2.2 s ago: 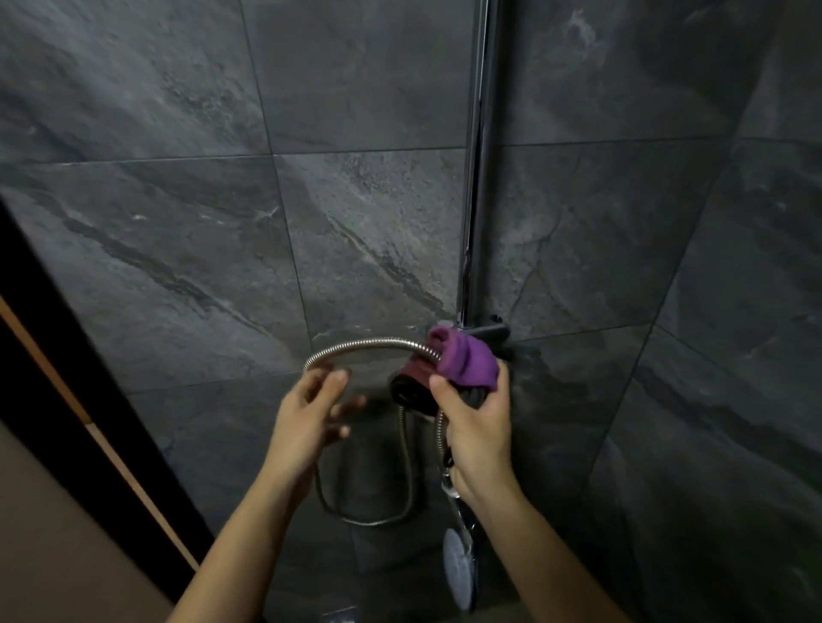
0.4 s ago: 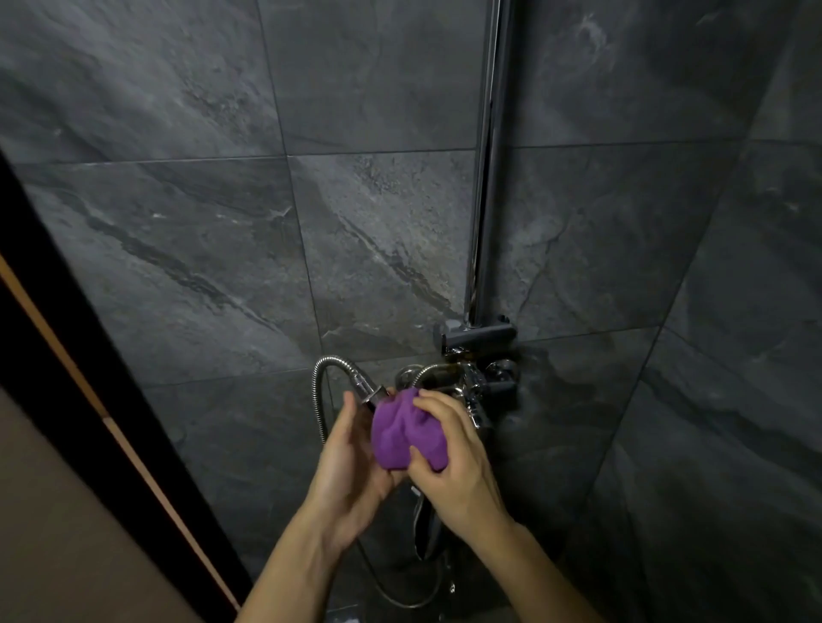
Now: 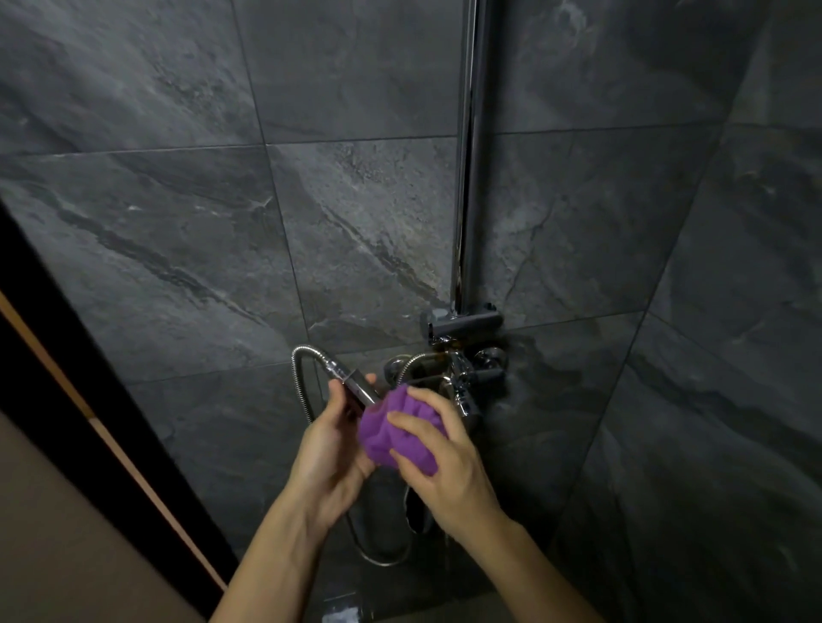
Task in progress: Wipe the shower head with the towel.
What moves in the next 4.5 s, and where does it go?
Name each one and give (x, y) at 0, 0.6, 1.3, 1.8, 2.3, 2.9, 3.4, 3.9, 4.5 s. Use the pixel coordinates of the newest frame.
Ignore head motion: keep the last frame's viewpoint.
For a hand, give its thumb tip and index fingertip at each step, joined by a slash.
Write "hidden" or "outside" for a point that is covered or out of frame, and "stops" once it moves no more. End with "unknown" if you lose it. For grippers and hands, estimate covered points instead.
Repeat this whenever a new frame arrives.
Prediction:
purple towel: (401, 430) (416, 443) (460, 435) (498, 393) (501, 432) (403, 472) (378, 399) (394, 496) (397, 430)
chrome handheld shower head: (396, 443) (373, 415) (390, 402) (412, 402) (413, 437) (371, 446) (419, 509) (362, 473) (410, 517)
flexible metal shower hose: (374, 559) (359, 565) (354, 576) (370, 560) (398, 592) (370, 546) (398, 585) (356, 563) (384, 578)
left hand: (343, 380)/(392, 382) (322, 384)/(362, 378) (285, 373)/(329, 360) (305, 387)/(355, 369) (326, 385)/(354, 398) (345, 379)/(367, 393) (338, 395)/(395, 396) (334, 396)/(353, 402) (370, 409)/(393, 403)
right hand: (395, 455)/(390, 415) (408, 475)/(402, 433) (447, 456)/(460, 419) (499, 413)/(477, 382) (489, 452)/(489, 414) (393, 487)/(388, 443) (366, 406)/(375, 378) (404, 515)/(376, 487) (387, 443)/(393, 401)

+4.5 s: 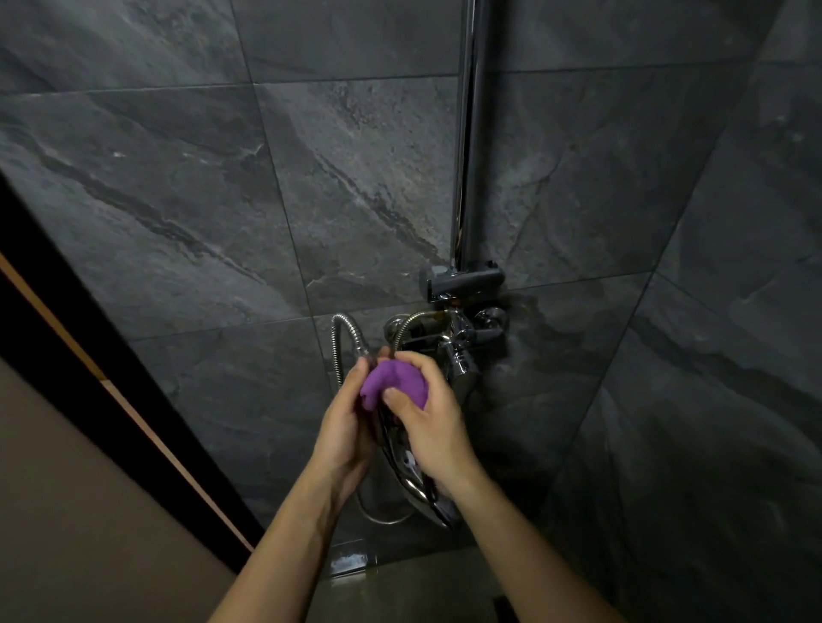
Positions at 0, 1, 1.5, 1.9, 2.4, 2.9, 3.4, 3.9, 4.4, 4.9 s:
purple towel: (393, 383) (448, 405) (457, 409) (460, 358) (542, 362) (598, 352) (578, 340) (591, 310) (499, 316) (467, 356)
chrome handheld shower head: (406, 466) (394, 400) (407, 373) (419, 354) (459, 347) (532, 322) (560, 314) (565, 288) (523, 226) (496, 213)
flexible metal shower hose: (380, 520) (339, 510) (390, 530) (370, 521) (396, 523) (499, 534) (516, 521) (488, 484) (464, 471) (463, 486)
left hand: (366, 363)/(391, 359) (314, 332)/(329, 342) (294, 341)/(316, 349) (319, 348)/(340, 347) (342, 345)/(367, 343) (435, 353)/(469, 347) (487, 371)/(534, 408) (518, 360)/(506, 345) (484, 321)/(484, 316) (448, 308)/(480, 323)
right hand: (383, 395)/(390, 355) (454, 438)/(444, 413) (454, 438)/(445, 414) (441, 386)/(436, 361) (523, 373)/(552, 351) (573, 349)/(555, 335) (545, 337)/(534, 329) (544, 305)/(546, 291) (504, 334)/(517, 284) (471, 369)/(465, 338)

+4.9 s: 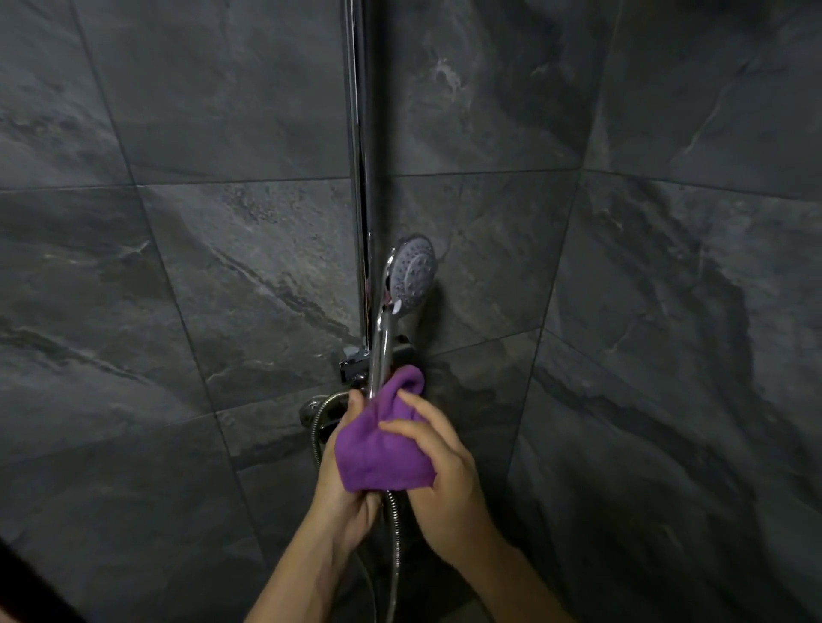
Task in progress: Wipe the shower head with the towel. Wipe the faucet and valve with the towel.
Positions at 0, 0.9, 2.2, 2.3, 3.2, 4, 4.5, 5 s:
purple towel: (383, 443) (460, 416) (457, 330) (454, 319) (428, 330) (426, 342) (418, 372) (384, 403)
chrome handheld shower head: (398, 298) (386, 284) (488, 230) (487, 226) (414, 241) (418, 252) stops
flexible metal shower hose: (392, 591) (442, 588) (460, 558) (453, 561) (420, 579) (416, 573) (406, 583) (392, 603)
left hand: (361, 395)/(395, 402) (406, 370)/(435, 365) (425, 317)/(438, 314) (399, 323)/(401, 311) (352, 370)/(342, 342) (350, 368)/(343, 340) (325, 425)/(323, 418) (316, 423)/(320, 437)
right hand: (389, 456)/(379, 425) (462, 424)/(460, 382) (432, 297)/(431, 293) (427, 283)/(430, 281) (393, 299)/(395, 297) (397, 309)/(397, 307) (415, 360)/(430, 335) (390, 398)/(401, 380)

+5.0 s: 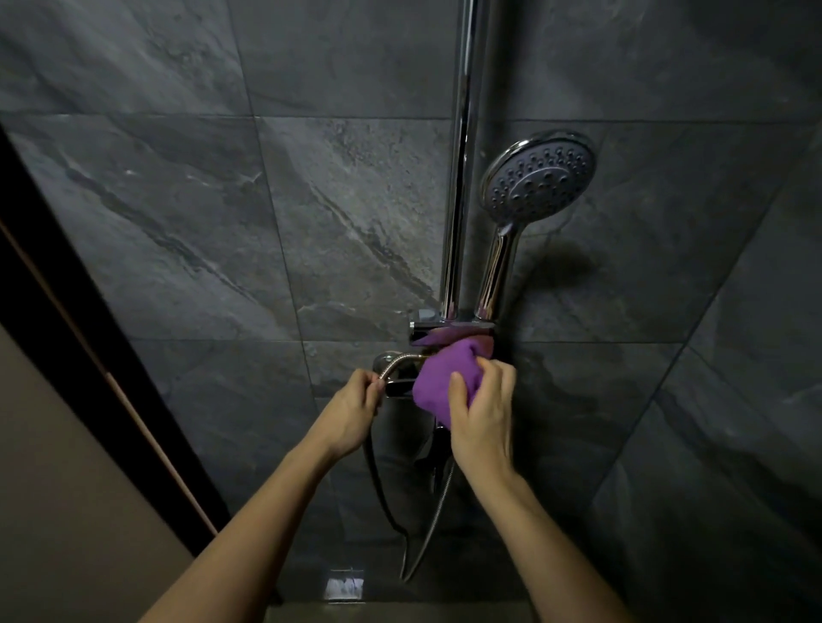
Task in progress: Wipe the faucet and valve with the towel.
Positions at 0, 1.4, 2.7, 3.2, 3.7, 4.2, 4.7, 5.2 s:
purple towel: (448, 378) (424, 404) (385, 393) (392, 401) (383, 432) (447, 367) (466, 394) (472, 387)
flexible metal shower hose: (406, 574) (341, 560) (318, 509) (324, 501) (353, 519) (428, 547) (459, 547) (459, 547)
left hand: (381, 377)/(381, 392) (323, 376)/(321, 382) (326, 351)/(322, 361) (327, 354)/(322, 365) (344, 383)/(342, 392) (373, 409)/(371, 417) (434, 385)/(436, 407) (442, 417)/(430, 400)
right hand: (454, 374)/(474, 359) (415, 412)/(434, 382) (372, 396)/(405, 382) (403, 396)/(425, 404) (399, 417)/(413, 407) (416, 379)/(457, 352) (461, 393)/(471, 366) (471, 413)/(469, 370)

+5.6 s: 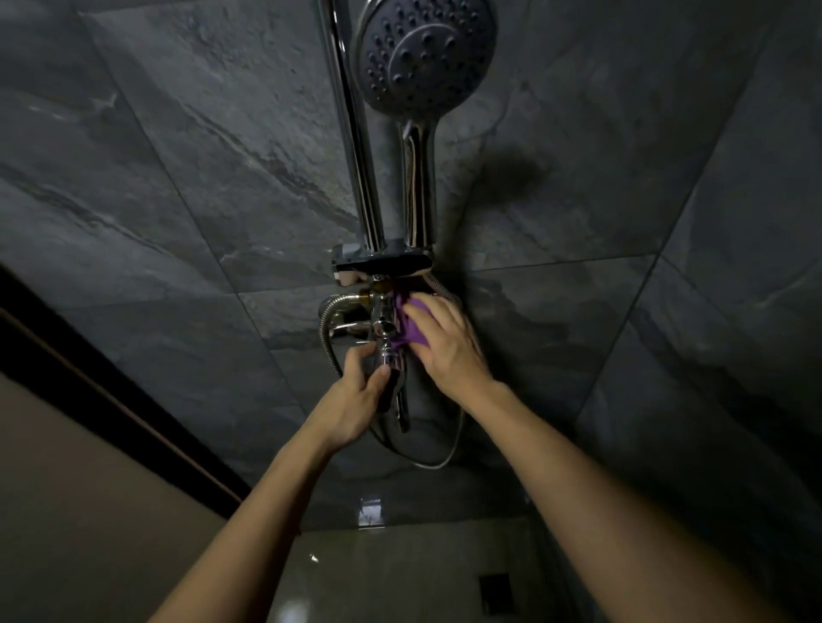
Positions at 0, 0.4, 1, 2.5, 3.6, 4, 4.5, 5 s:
purple towel: (412, 322) (429, 335) (416, 385) (380, 423) (398, 403) (399, 403) (400, 414) (399, 411)
left hand: (387, 363)/(379, 347) (386, 363)/(377, 348) (377, 365)/(380, 347) (381, 370)/(379, 345) (366, 391)/(377, 340) stops
right hand: (412, 347)/(407, 309) (427, 333)/(441, 313) (409, 374)/(421, 354) (370, 418)/(367, 406) (398, 386)/(408, 366) (391, 382)/(408, 358) (385, 409)/(392, 392) (382, 419)/(395, 391)

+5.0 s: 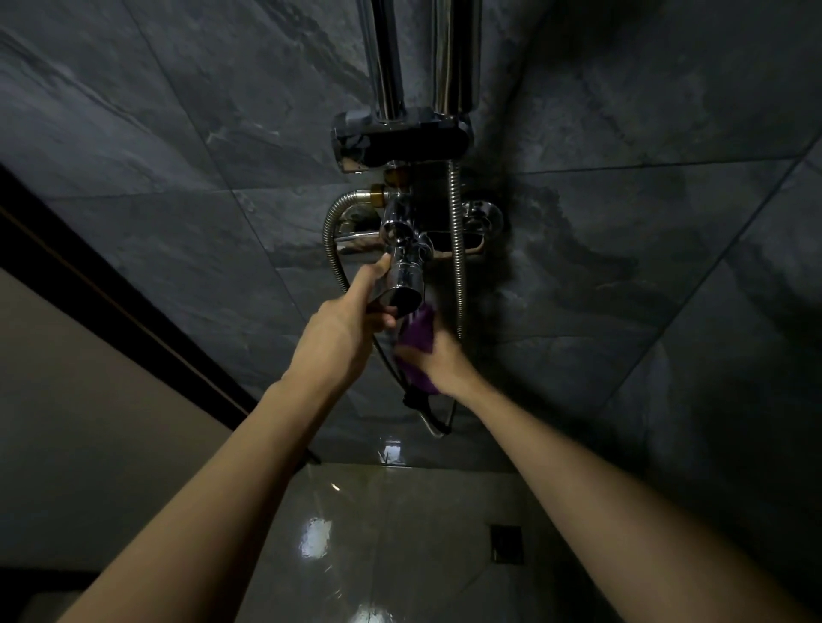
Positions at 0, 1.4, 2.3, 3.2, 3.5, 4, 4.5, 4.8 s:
purple towel: (416, 348) (403, 267) (388, 210) (422, 209) (440, 182) (448, 183) (498, 220) (531, 236)
left hand: (368, 318)/(392, 256) (355, 283)/(357, 241) (288, 231)/(293, 179) (329, 140)/(340, 119) (328, 149)/(344, 119) (345, 155)/(331, 91) (398, 163)/(420, 140) (437, 181)/(460, 173)
right hand: (396, 354)/(413, 325) (384, 260)/(435, 219) (389, 199)/(403, 148) (431, 175)/(424, 149) (450, 137)/(435, 122) (442, 83)/(443, 119) (501, 122)/(499, 170) (553, 123)/(547, 172)

